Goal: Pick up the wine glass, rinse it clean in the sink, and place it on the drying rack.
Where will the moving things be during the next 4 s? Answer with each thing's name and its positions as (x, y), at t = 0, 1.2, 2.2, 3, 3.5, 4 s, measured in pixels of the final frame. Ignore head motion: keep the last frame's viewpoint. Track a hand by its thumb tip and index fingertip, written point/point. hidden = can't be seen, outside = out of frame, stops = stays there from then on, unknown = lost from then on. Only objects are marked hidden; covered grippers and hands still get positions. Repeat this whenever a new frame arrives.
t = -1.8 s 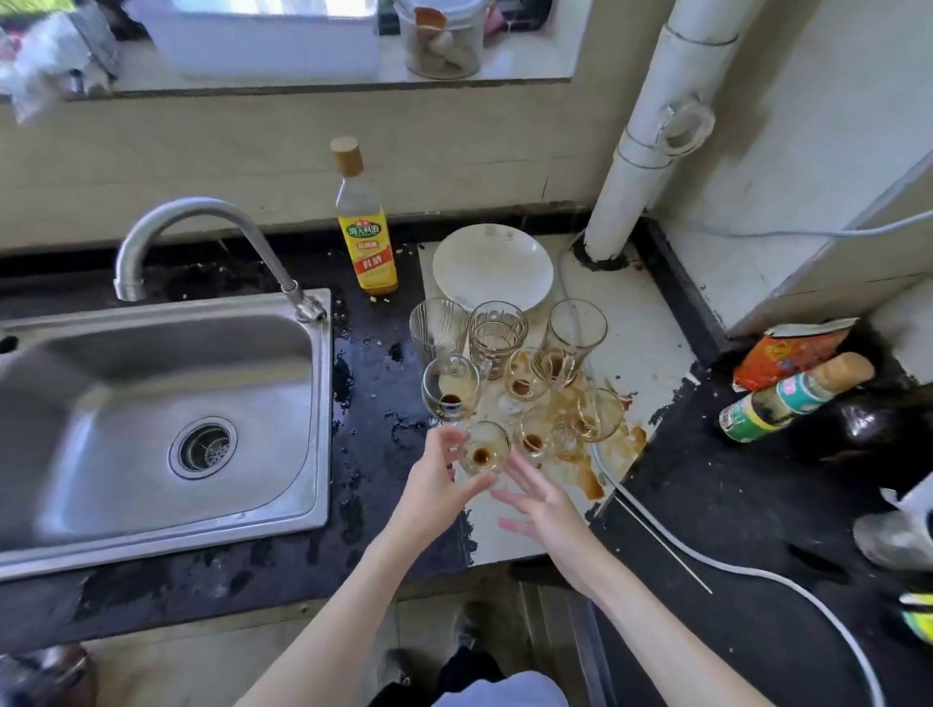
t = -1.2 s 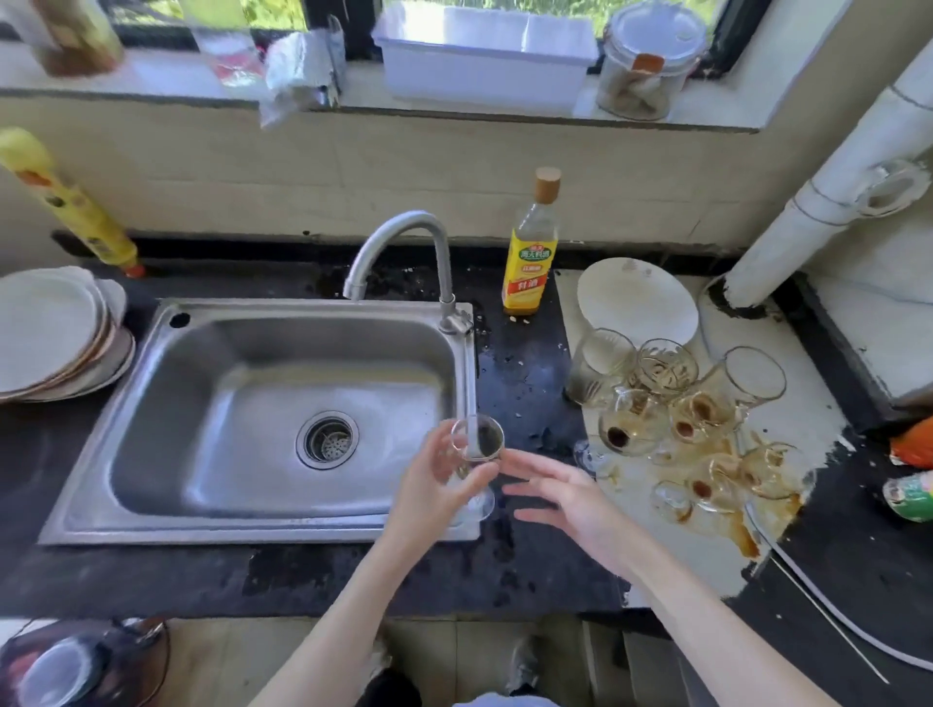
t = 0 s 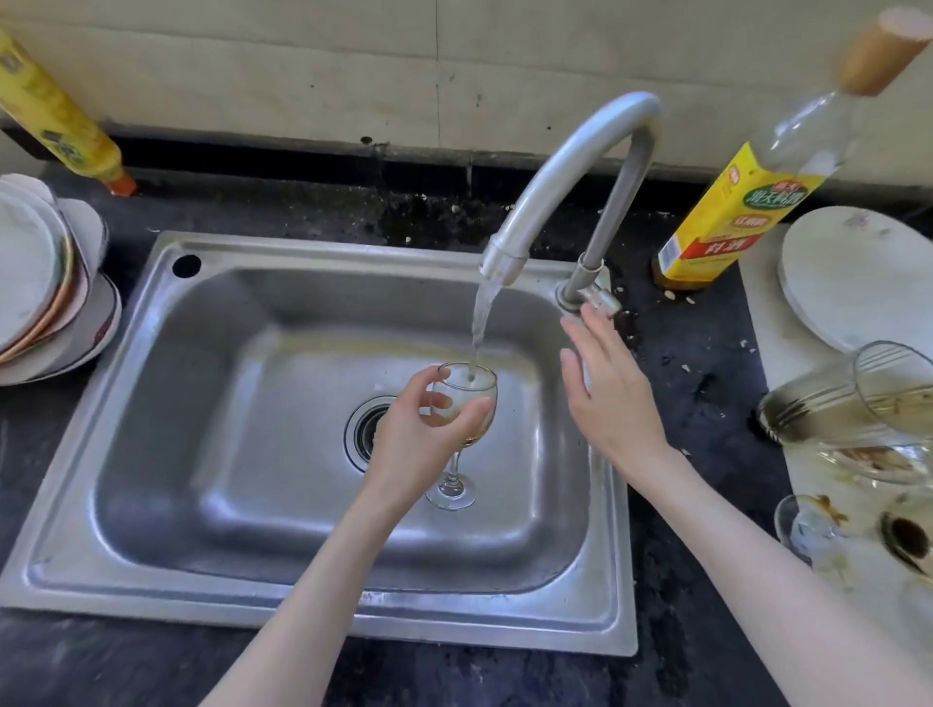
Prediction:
small stemmed wine glass: (462, 414) (462, 401) (459, 394) (466, 405) (457, 435) (469, 406)
left hand: (491, 403)/(462, 373) (481, 346)/(454, 351) (497, 383)/(474, 363) (491, 431)/(470, 361) (426, 405)/(461, 427) (447, 403)/(435, 368)
right hand: (569, 346)/(569, 316) (484, 365)/(449, 411) (467, 356)/(440, 412) (498, 363)/(435, 384) (461, 414)/(445, 459) (493, 355)/(451, 391)

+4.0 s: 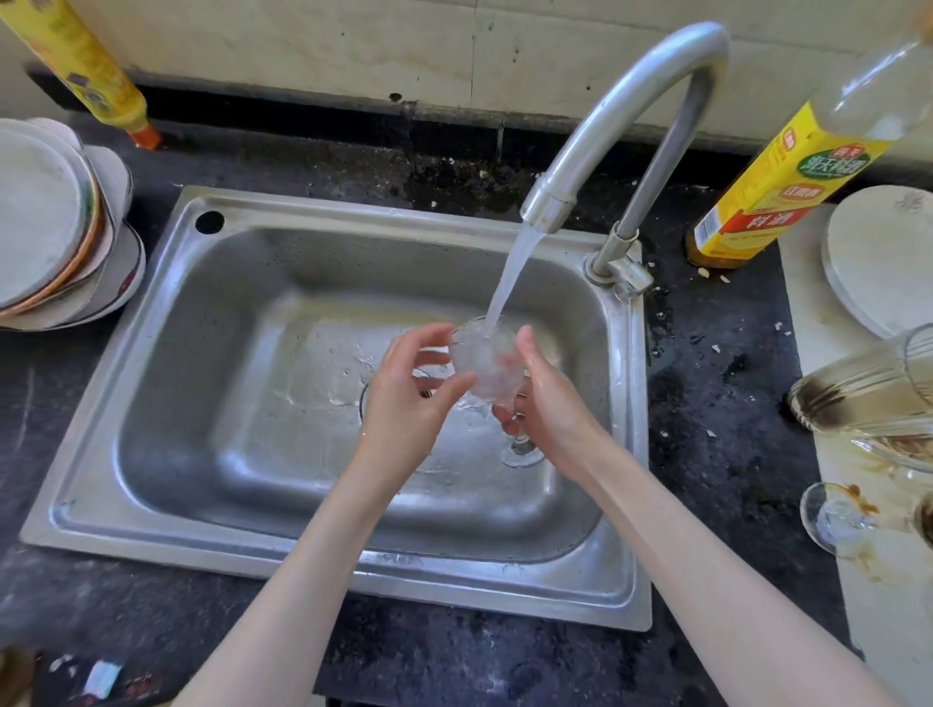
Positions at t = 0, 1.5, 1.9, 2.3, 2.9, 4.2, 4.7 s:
left hand: (470, 368)/(461, 331) (491, 389)/(494, 377) (485, 400)/(500, 393) (485, 410)/(498, 399) (504, 399)/(492, 386) (490, 404)/(499, 399) (479, 424)/(502, 426)
right hand: (520, 322)/(473, 357) (484, 312)/(468, 350) (496, 307)/(482, 359) (501, 309)/(464, 368) (507, 315)/(480, 367) (495, 336)/(474, 349) (501, 325)/(470, 396)

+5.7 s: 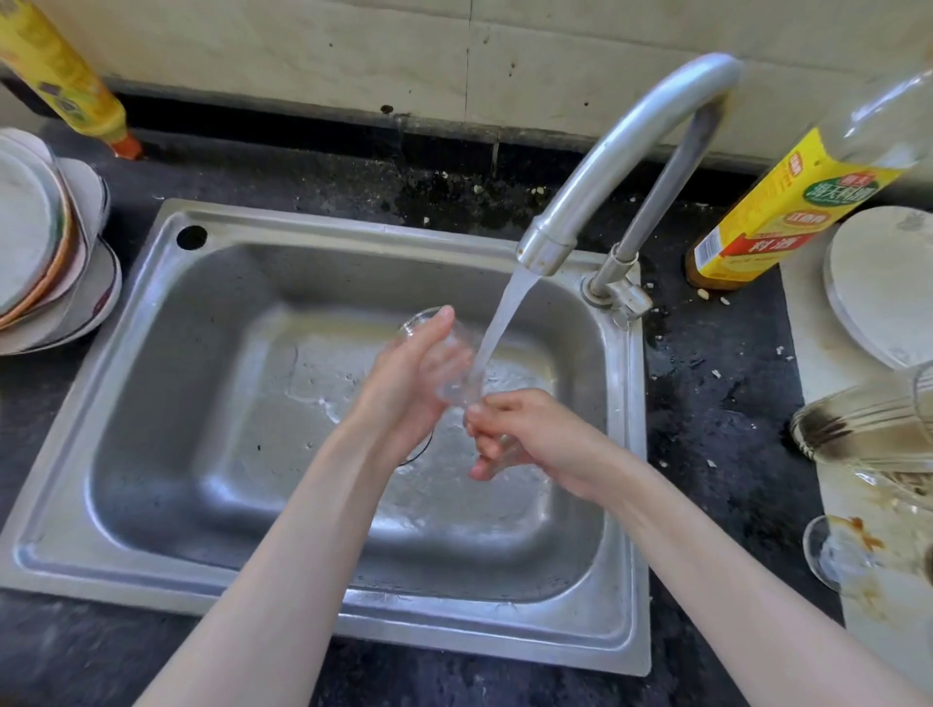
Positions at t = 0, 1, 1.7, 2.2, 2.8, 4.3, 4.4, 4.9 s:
small stemmed wine glass: (452, 372) (429, 392) (417, 376) (459, 379) (480, 387) (474, 390) (469, 379) (468, 393)
left hand: (464, 313)/(463, 340) (404, 336)/(425, 383) (404, 322)/(412, 344) (474, 333)/(474, 338) (517, 391)/(482, 336) (431, 364)/(441, 381) (433, 381)/(447, 399) (434, 375)/(439, 404)
right hand: (462, 405)/(474, 430) (471, 361)/(445, 388) (468, 387)/(461, 399) (473, 413)/(478, 442) (459, 425)/(477, 393) (505, 326)/(456, 398) (497, 339)/(474, 366) (481, 347)/(460, 379)

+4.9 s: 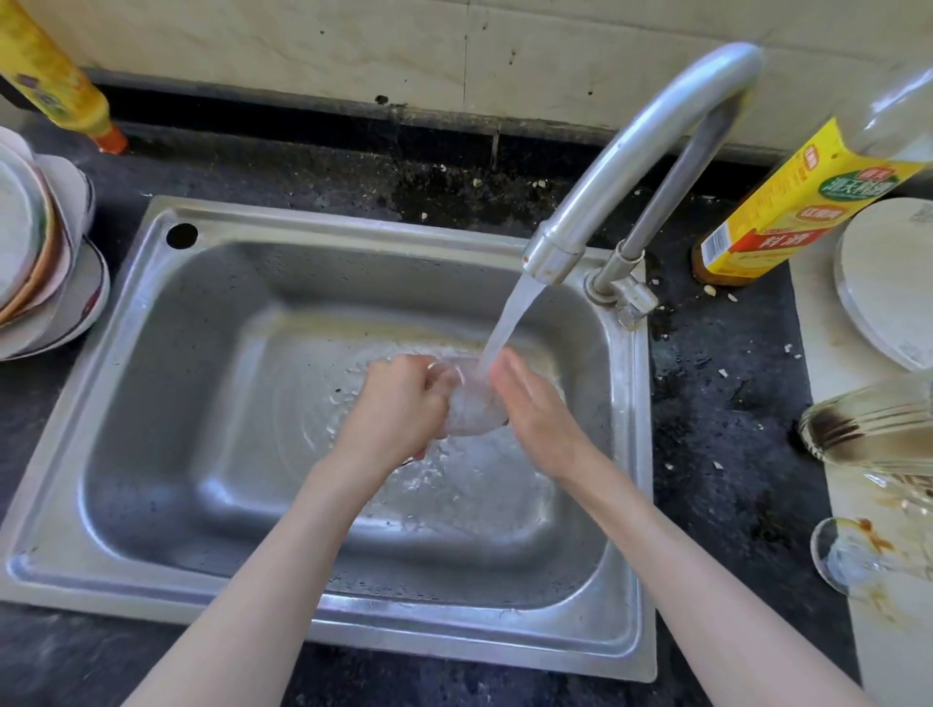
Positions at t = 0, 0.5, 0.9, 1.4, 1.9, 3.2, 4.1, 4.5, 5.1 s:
small stemmed wine glass: (469, 398) (496, 416) (499, 398) (486, 407) (498, 371) (495, 403) outside outside hidden
left hand: (434, 379)/(440, 410) (472, 376)/(487, 383) (536, 426)/(525, 353) (526, 433)/(493, 359) (545, 397)/(510, 310) (447, 396)/(472, 426) outside/(544, 640) unknown
right hand: (483, 351)/(461, 383) (501, 367)/(490, 413) (514, 346)/(467, 386) (628, 326)/(614, 324) (646, 312)/(618, 310) (536, 379)/(520, 387) outside unknown

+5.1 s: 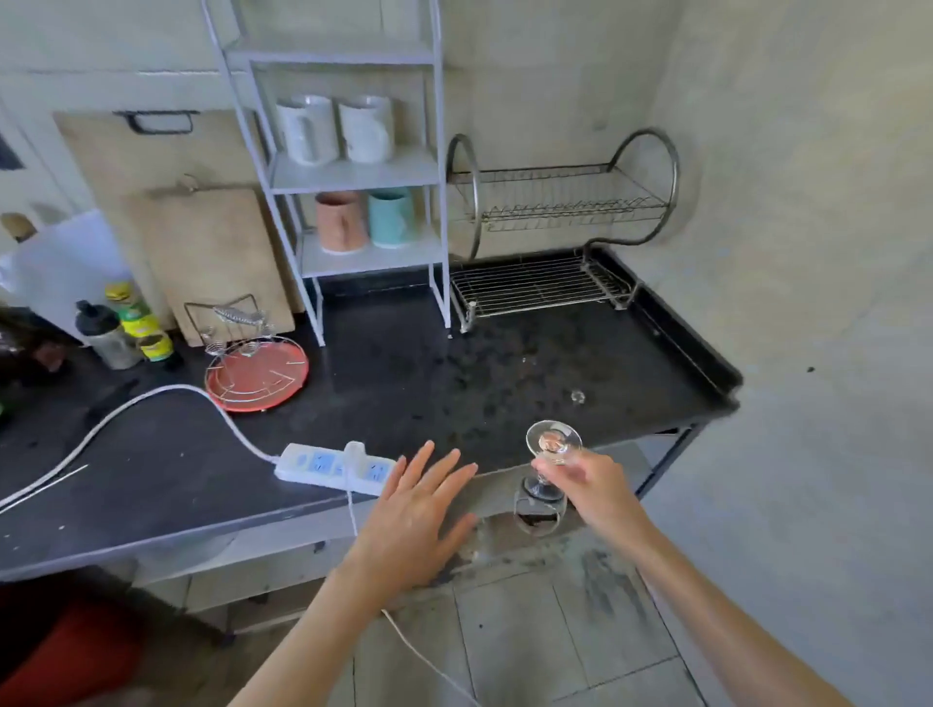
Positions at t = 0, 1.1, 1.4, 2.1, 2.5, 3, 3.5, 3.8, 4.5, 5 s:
small stemmed wine glass: (544, 488) (502, 163) (491, 185) (490, 177) (490, 177) hidden hidden hidden hidden hidden
left hand: (470, 506)/(461, 487) (487, 214)/(470, 191) (491, 216)/(470, 196) (523, 202)/(480, 185) (482, 307)/(444, 310) (391, 616)/(291, 621) outside outside outside outside
right hand: (536, 461)/(536, 481) (497, 153)/(496, 167) (488, 167)/(483, 172) (508, 189)/(506, 167) (499, 284)/(463, 261) (390, 587)/(318, 548) outside outside outside outside

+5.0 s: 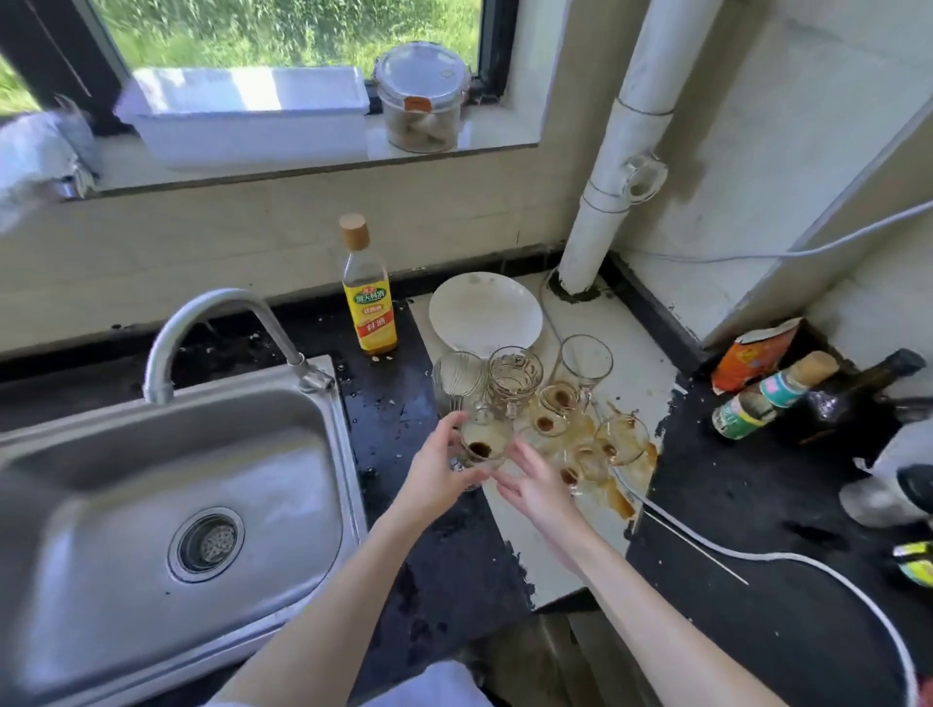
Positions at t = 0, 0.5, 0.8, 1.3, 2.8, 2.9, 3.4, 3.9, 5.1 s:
taller stemmed wine glass: (481, 443) (305, 460) (205, 469) (231, 476) (235, 502) (244, 507) (241, 507) (236, 478) (219, 483)
left hand: (491, 466)/(475, 413) (325, 477)/(281, 441) (220, 477)/(181, 445) (234, 478)/(211, 446) (230, 471)/(218, 475) (229, 472)/(239, 493) (214, 477)/(236, 502) (228, 475)/(207, 451) (203, 465)/(196, 452)
right hand: (500, 470)/(510, 428) (369, 448)/(322, 435) (295, 392)/(318, 361) (286, 400)/(301, 363) (273, 464)/(276, 455) (257, 491)/(260, 509) (236, 501)/(231, 525) (244, 449)/(215, 477) (232, 451)/(180, 473)

